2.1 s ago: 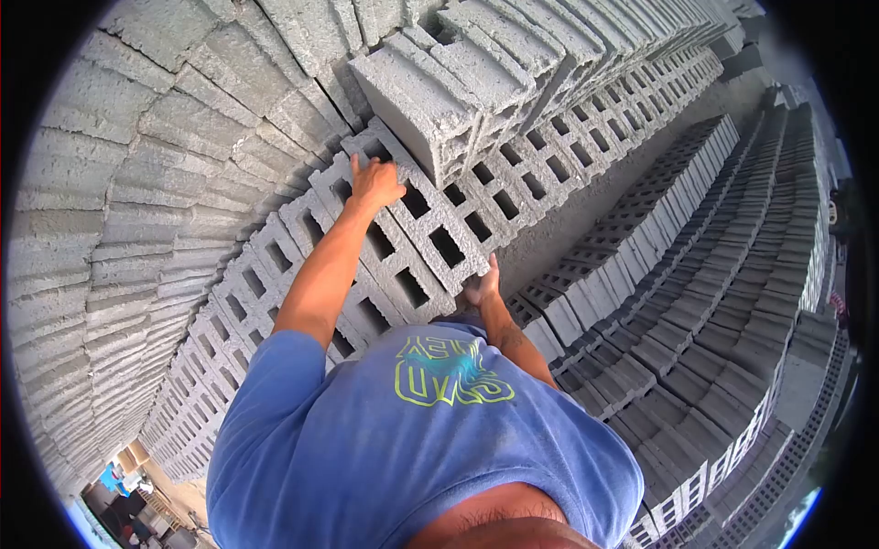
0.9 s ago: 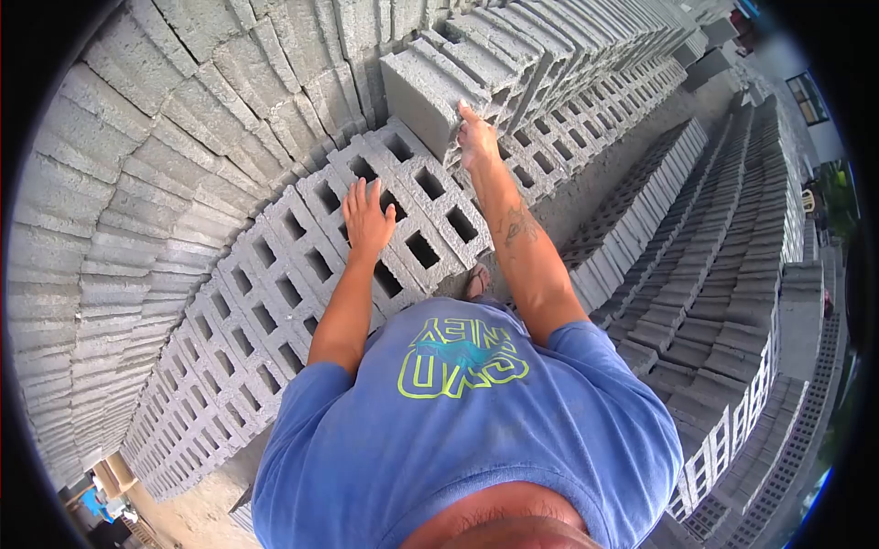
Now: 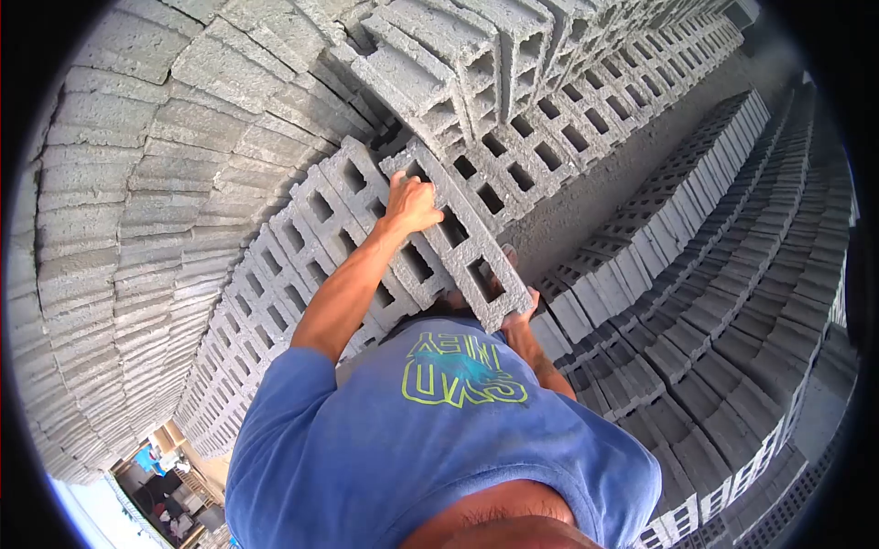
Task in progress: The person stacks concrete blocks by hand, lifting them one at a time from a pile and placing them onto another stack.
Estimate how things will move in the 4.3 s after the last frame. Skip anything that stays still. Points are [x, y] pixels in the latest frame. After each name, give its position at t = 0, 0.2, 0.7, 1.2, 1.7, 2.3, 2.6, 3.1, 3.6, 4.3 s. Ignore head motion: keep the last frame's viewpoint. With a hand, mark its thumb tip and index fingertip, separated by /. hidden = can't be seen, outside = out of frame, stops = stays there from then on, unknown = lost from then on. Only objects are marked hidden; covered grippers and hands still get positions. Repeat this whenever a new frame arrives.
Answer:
gray hollow concrete block: [453, 231] [429, 206] [422, 183] [414, 181] stops
gray hollow concrete block with a lump: [405, 82] [405, 82] [405, 82] [405, 82] [405, 82] [405, 82] [405, 82] [405, 82] [405, 82] [430, 95]
left hand: [436, 217]/[425, 200] [414, 190]/[403, 174] [406, 172]/[391, 148] [388, 175]/[377, 159] stops
right hand: [527, 284]/[502, 267] [511, 256]/[486, 245] [512, 231]/[491, 236] [516, 290]/[520, 287] [550, 265]/[546, 266] [551, 236]/[553, 239] [535, 229]/[538, 230] [577, 260]/[577, 264] [545, 193]/[540, 200] [453, 115]/[451, 114]

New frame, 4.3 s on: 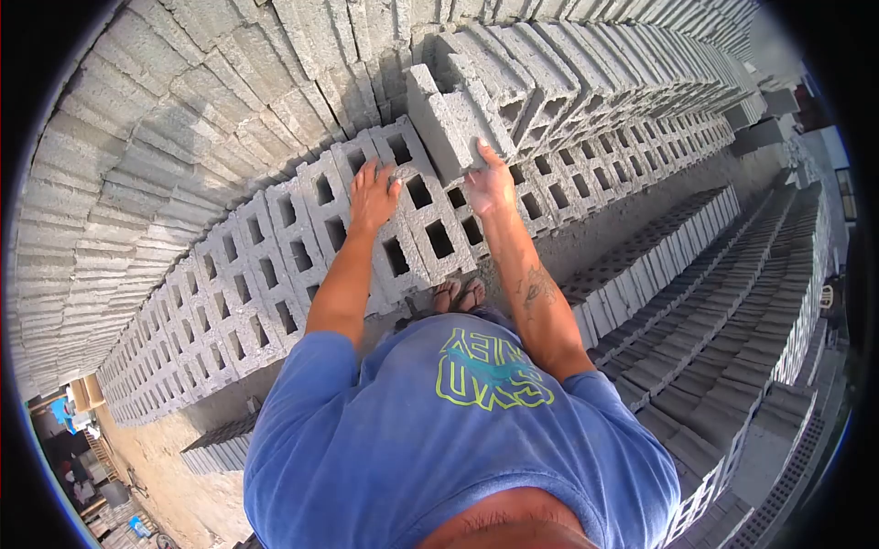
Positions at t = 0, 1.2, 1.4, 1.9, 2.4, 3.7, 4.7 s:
gray hollow concrete block with a lump: [460, 121] [459, 195] [449, 191] [461, 170] stops
gray hollow concrete block: [494, 80] [494, 80] [494, 80] [494, 80] [481, 91] [521, 205] [499, 160]
left hand: [398, 182]/[390, 164] [456, 170]/[445, 159] [448, 161]/[439, 149] [469, 207]/[469, 183] [488, 236]/[486, 210] [519, 178]/[499, 168] [487, 162]/[479, 135]
right hand: [480, 141]/[474, 141] [506, 268]/[499, 256] [501, 253]/[485, 250] [524, 116]/[509, 130] [504, 81]/[501, 103] [568, 271]/[551, 254] [588, 165]/[571, 165]

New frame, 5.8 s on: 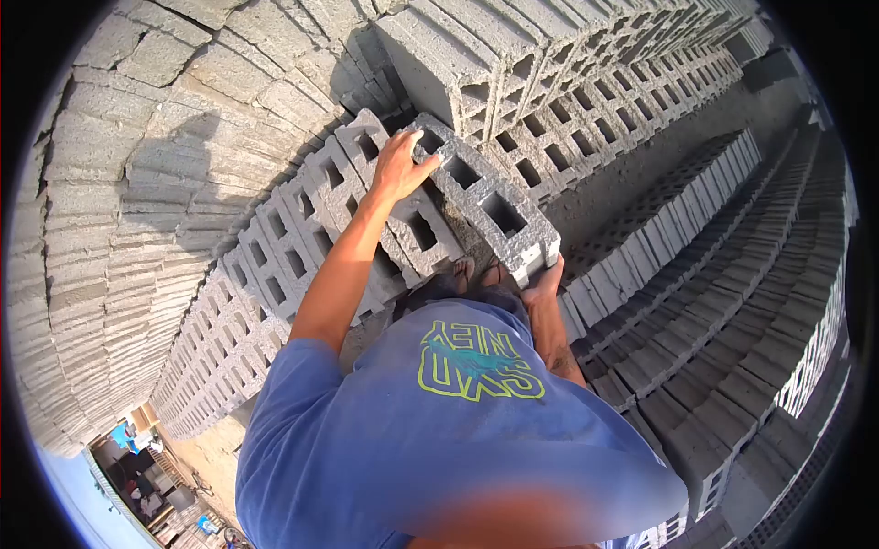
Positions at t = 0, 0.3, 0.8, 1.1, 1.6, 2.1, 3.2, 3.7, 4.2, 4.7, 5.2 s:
gray hollow concrete block: [474, 188] [474, 215] [436, 168] [437, 166] [428, 158] stops
gray hollow concrete block: [439, 69] [439, 69] [439, 69] [439, 69] [427, 71] [507, 162] [467, 146] [468, 133] stops
gray hollow concrete block: [488, 41] [488, 41] [488, 41] [488, 41] [488, 41] [488, 41] [488, 41] [470, 49] [534, 113] [539, 172] [494, 138]
left hand: [435, 160]/[417, 136] [455, 191]/[444, 189] [417, 146]/[408, 141] [424, 148]/[412, 131] [394, 207]/[379, 183] [419, 140]/[404, 117] [461, 127]/[450, 104] [446, 171]/[437, 144] [455, 111]/[432, 84] [531, 147]/[521, 141] [498, 105]/[487, 99]
right hand: [560, 251]/[532, 237] [535, 263]/[516, 250] [499, 223]/[482, 215] [523, 207]/[509, 209] [462, 57]/[464, 64] [584, 227]/[554, 201] [547, 201]/[531, 198] [507, 35]/[506, 51] [626, 159]/[578, 140] [597, 241]/[570, 223] [549, 201]/[538, 191]

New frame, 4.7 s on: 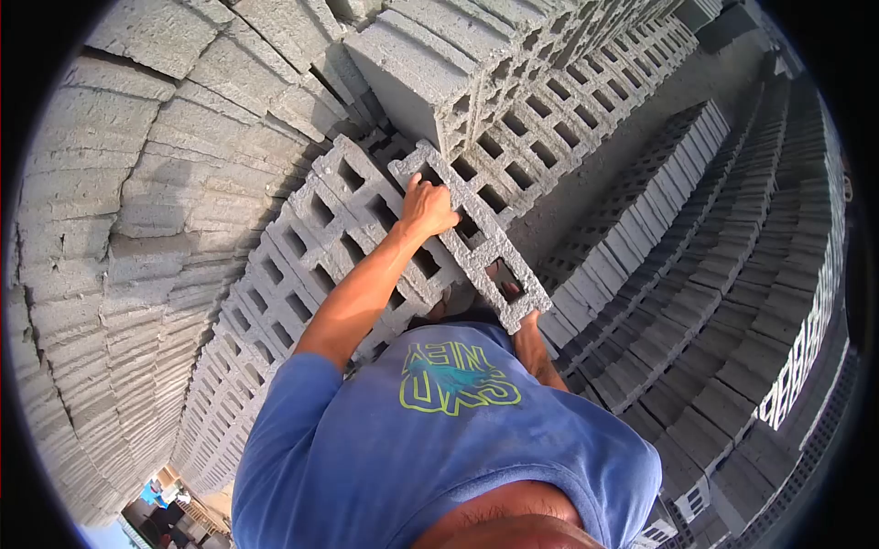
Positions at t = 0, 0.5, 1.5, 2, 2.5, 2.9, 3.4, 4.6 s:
gray hollow concrete block: [467, 231] [424, 192] [422, 183] stops
gray hollow concrete block: [405, 89] [405, 89] [405, 89] [415, 92] [500, 180] [502, 184] [466, 167] [461, 147]
left hand: [448, 214]/[438, 208] [410, 171]/[399, 165] [334, 283]/[315, 270] [335, 283]/[316, 271] [423, 161]/[402, 143] [480, 166]/[469, 163] [455, 144]/[438, 136] [394, 206]/[373, 187]
right hand: [541, 286]/[512, 270] [497, 236]/[484, 227] [453, 81]/[466, 96] [457, 93]/[454, 94] [582, 223]/[552, 208] [570, 242]/[548, 228] [520, 211]/[501, 205] [482, 46]/[484, 54]

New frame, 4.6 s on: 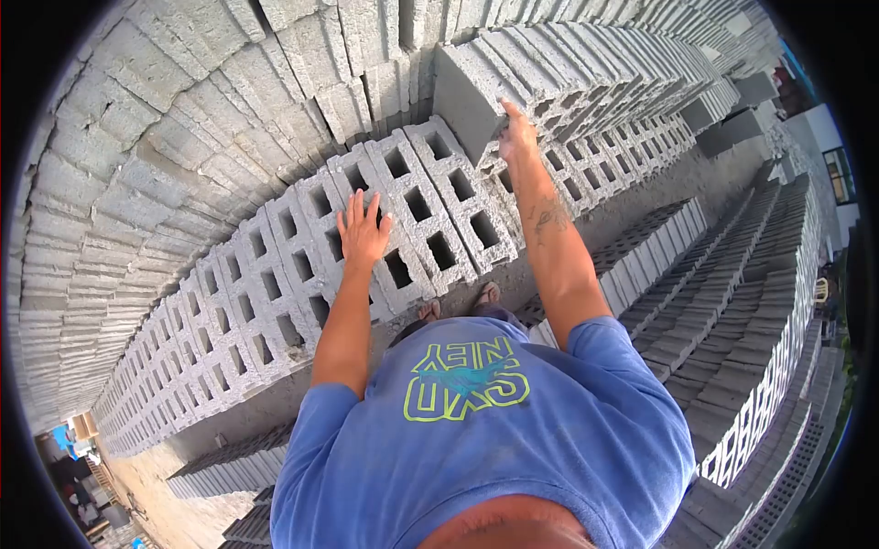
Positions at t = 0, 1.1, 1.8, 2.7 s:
gray hollow concrete block: [474, 99] [505, 215] [483, 193] [499, 176]
left hand: [388, 216]/[375, 194] [503, 192]/[496, 187] [450, 176]/[438, 158] [367, 274]/[344, 268]
right hand: [502, 102]/[502, 110] [541, 279]/[524, 268] [533, 250]/[511, 251] [525, 219]/[534, 201]

